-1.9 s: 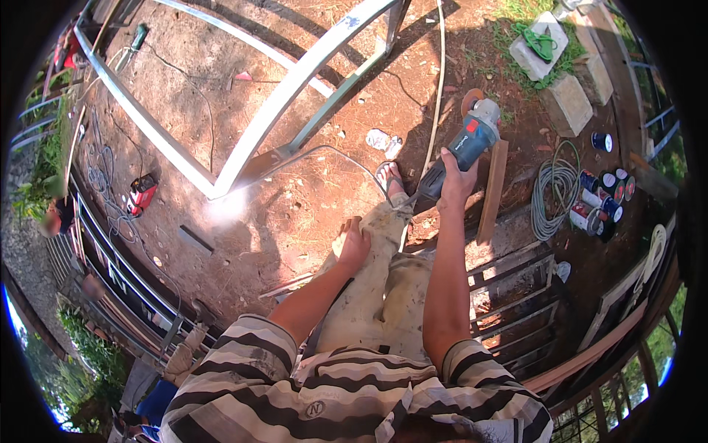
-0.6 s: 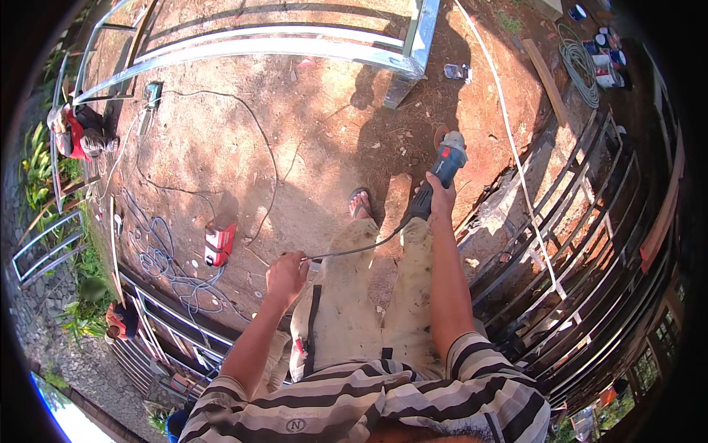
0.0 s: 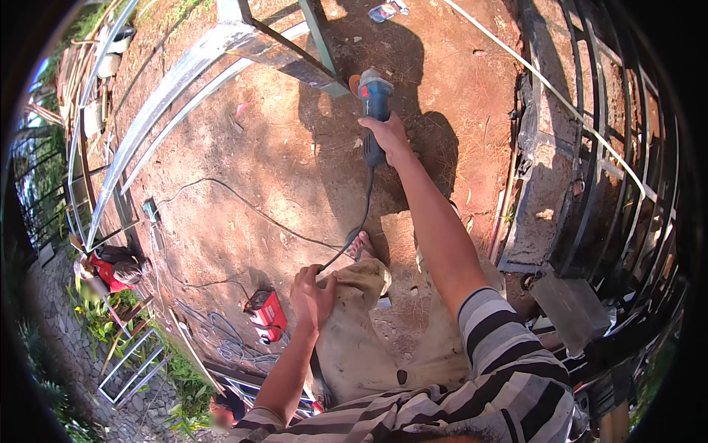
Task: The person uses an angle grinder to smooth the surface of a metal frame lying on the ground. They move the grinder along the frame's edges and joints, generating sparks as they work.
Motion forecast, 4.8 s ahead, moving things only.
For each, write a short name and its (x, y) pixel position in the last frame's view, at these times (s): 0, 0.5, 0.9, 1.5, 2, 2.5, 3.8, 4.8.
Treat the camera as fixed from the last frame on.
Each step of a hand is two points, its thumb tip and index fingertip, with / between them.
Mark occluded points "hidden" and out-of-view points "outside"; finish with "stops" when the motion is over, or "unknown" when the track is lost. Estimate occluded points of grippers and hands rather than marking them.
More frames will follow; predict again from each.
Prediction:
blue angle grinder: (375, 107) (363, 97) (366, 114) (346, 132) (324, 120) (311, 108) (309, 106) (297, 106)
black grinder power cord: (341, 253) (338, 241) (334, 246) (217, 204) stops
left hand: (332, 275)/(320, 270) (330, 270)/(323, 258) (307, 274)/(303, 265) (172, 215)/(162, 193) (131, 127)/(126, 116) (140, 111)/(132, 109) stops
right hand: (360, 121)/(372, 117) (351, 106)/(357, 105) (354, 125)/(363, 123) (328, 132)/(341, 134) (301, 118)/(311, 118) (293, 107)/(304, 105) (286, 104)/(302, 106) (276, 105)/(292, 107)

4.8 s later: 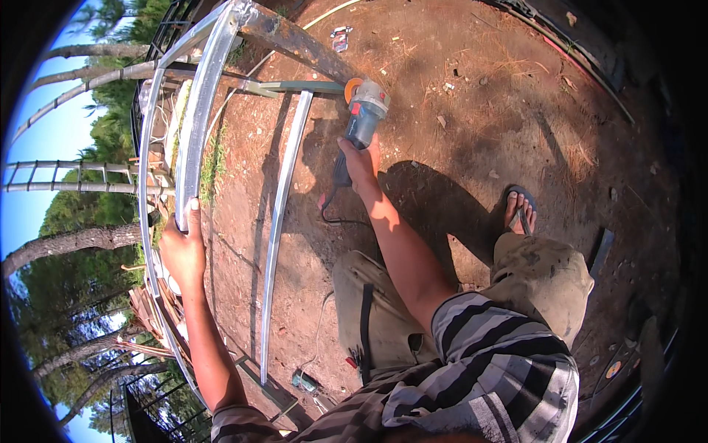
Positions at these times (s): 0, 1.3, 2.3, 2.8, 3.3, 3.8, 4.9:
blue angle grinder: (361, 124) (365, 120) (402, 140) (411, 156) (392, 161) (364, 163) (308, 198)
left hand: (191, 201)/(181, 219) (192, 201)/(183, 220) (325, 198)/(295, 178) (417, 183)/(390, 155) (399, 187)/(372, 167) (378, 158)/(369, 166) (310, 182)/(319, 182)
right hand: (342, 138)/(358, 132) (344, 132)/(358, 127) (380, 156)/(398, 148) (416, 179)/(417, 172) (401, 183)/(404, 174) (389, 179)/(386, 151) (333, 194)/(320, 176)

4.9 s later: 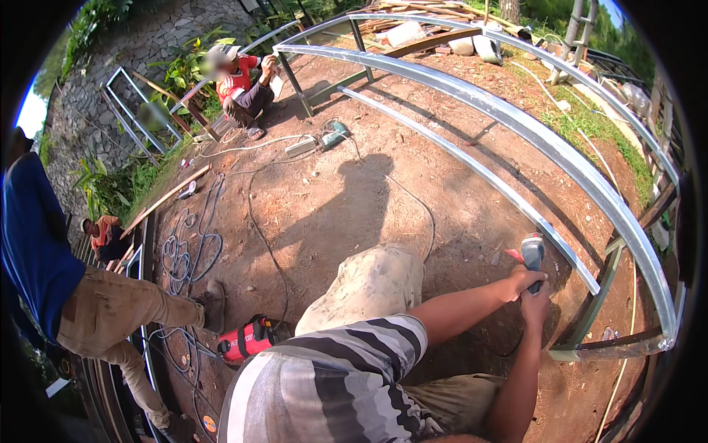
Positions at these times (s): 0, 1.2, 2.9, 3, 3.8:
blue angle grinder: (533, 259) (530, 292) (460, 212) stops
left hand: (546, 272)/(540, 276) (533, 320)/(530, 316) (459, 231)/(446, 213) (458, 232)/(445, 214) (452, 200)/(434, 194)
right hand: (526, 285)/(542, 278) (523, 315)/(533, 309) (440, 288)/(445, 265) (441, 289)/(446, 265) (429, 266)/(432, 243)

